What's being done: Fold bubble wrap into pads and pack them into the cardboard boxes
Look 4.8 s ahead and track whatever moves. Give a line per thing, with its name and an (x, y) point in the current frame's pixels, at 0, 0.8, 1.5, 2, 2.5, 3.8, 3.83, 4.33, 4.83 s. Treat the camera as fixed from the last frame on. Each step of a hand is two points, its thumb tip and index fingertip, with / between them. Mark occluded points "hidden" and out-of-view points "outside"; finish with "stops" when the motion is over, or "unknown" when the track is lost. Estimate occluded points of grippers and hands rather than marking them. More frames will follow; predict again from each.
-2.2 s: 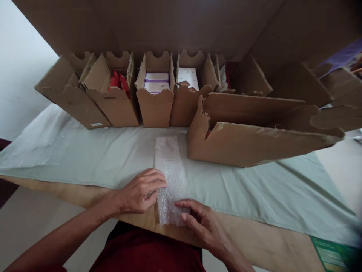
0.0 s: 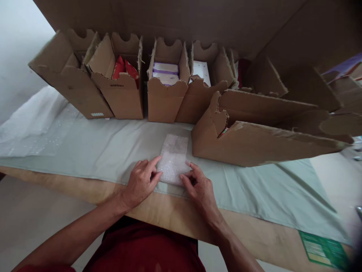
clear bubble wrap sheet: (174, 160) (173, 157) (173, 172) (171, 166) (173, 168) hidden hidden (236, 119) (242, 169)
cardboard box with red-orange snack bag: (265, 132) (265, 132) (265, 132) (265, 132) (265, 132) (279, 139) (279, 140) (274, 139) (280, 139)
left hand: (159, 170)/(162, 157) (161, 171)/(162, 162) (161, 177)/(163, 177) (159, 174)/(160, 163) (153, 180)/(149, 164) (241, 140)/(255, 138) (241, 142)/(254, 141) (234, 151)/(250, 154) (221, 142)/(230, 122)
right hand: (182, 174)/(183, 163) (179, 180)/(170, 173) (185, 184)/(181, 176) (176, 181)/(169, 176) (178, 178)/(172, 177) unknown

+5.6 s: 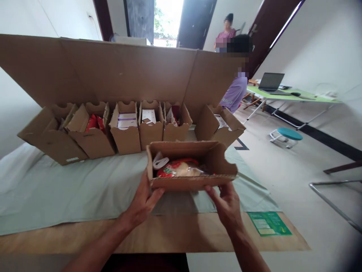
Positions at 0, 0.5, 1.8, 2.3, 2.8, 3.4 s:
cardboard box with red-orange snack bag: (189, 168) (185, 174) (186, 175) (196, 169) (206, 157) (204, 138)
left hand: (160, 186)/(159, 173) (153, 201)/(143, 174) (153, 207)/(153, 198) (174, 196)/(175, 182) (181, 178)/(185, 167) (190, 156)/(188, 146)
right hand: (204, 183)/(208, 174) (203, 192)/(206, 181) (209, 148)/(204, 142) (211, 183)/(206, 171) (219, 173)/(209, 161) (208, 161)/(210, 154)

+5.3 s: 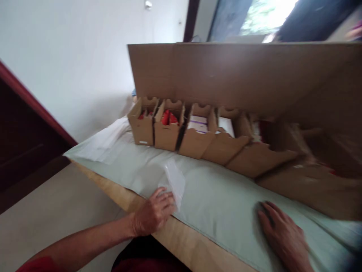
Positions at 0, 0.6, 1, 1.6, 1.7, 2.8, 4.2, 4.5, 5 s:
clear bubble wrap sheet: (175, 184) (203, 211) (200, 205) (208, 206) (211, 208) (202, 235) (218, 217) (218, 217) (224, 222)
left hand: (169, 207)/(176, 208) (171, 212)/(182, 212) (167, 199)/(178, 202) (197, 213)/(206, 205) (186, 205)/(193, 199) (181, 195)/(183, 189) (199, 215)/(204, 204) (200, 183)/(199, 181) (195, 213)/(204, 199)
right hand: (261, 212)/(256, 203) (262, 216)/(257, 207) (228, 211)/(224, 209) (220, 216)/(213, 203) (243, 222)/(234, 210) (242, 238)/(244, 238) (237, 218)/(234, 205) (255, 240)/(256, 236) (256, 208)/(249, 209)

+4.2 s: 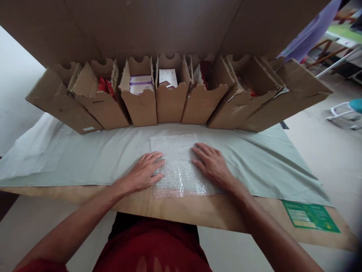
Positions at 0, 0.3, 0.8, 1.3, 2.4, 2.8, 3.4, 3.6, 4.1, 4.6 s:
clear bubble wrap sheet: (178, 165) (178, 165) (179, 168) (175, 167) (175, 163) (174, 165) (172, 169) (172, 170) (169, 170) (175, 167)
left hand: (161, 172)/(166, 161) (159, 145)/(158, 144) (153, 174)/(160, 157) (164, 164)/(168, 151) (170, 195)/(175, 177) (165, 177)/(168, 182) (148, 174)/(150, 168) (146, 174)/(145, 161) (142, 176)/(139, 159) (150, 158)/(152, 143)
right hand: (192, 160)/(189, 150) (205, 169)/(205, 165) (202, 145)/(198, 149) (176, 158)/(172, 148) (189, 184)/(182, 186) (194, 207)/(187, 175) (202, 172)/(201, 176) (197, 169)/(197, 164) (194, 162)/(196, 152) (202, 173)/(206, 177)

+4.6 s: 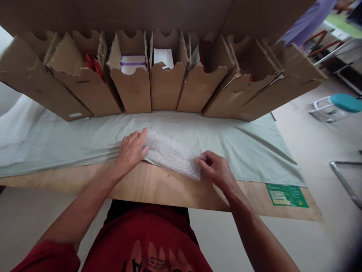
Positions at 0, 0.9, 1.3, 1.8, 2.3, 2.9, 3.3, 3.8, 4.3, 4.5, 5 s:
clear bubble wrap sheet: (171, 154) (179, 155) (173, 171) (165, 166) (163, 162) (157, 167) (159, 165) (166, 170) (191, 168) (189, 164) (167, 166)
left hand: (145, 146)/(148, 131) (132, 171)/(132, 173) (164, 190)/(176, 176) (159, 181)/(163, 172) (153, 170)/(154, 156) (150, 175)/(153, 175) (150, 162)/(153, 158) (159, 167)/(163, 165) (180, 165)/(190, 166) (180, 162)/(186, 163) (161, 157)/(160, 159)
right hand: (198, 160)/(201, 163) (202, 164)/(203, 153) (193, 186)/(188, 169) (176, 182)/(174, 163) (176, 173)/(176, 159) (169, 170)/(166, 172) (164, 164)/(162, 154) (174, 170)/(177, 164) (197, 167)/(195, 170) (193, 165)/(193, 168) (211, 83)/(203, 84)

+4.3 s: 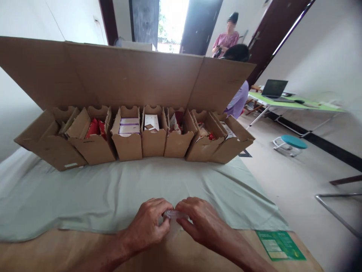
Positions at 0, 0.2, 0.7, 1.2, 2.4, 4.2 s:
clear bubble wrap sheet: (174, 219) (171, 215) (151, 219) (160, 214) (171, 260) (177, 170)
cardboard box with red-and-white packet: (180, 134) (180, 134) (179, 134) (219, 192) (192, 182) (192, 182)
left hand: (164, 216)/(173, 216) (164, 212)/(170, 214) (147, 208)/(145, 210) (150, 204)/(153, 205) (157, 253)/(161, 231) (124, 270)/(142, 204)
right hand: (181, 217)/(179, 221) (177, 215)/(177, 218) (182, 141)/(177, 141) (287, 253)/(299, 225) (195, 246)/(185, 249) (241, 176)/(236, 165)

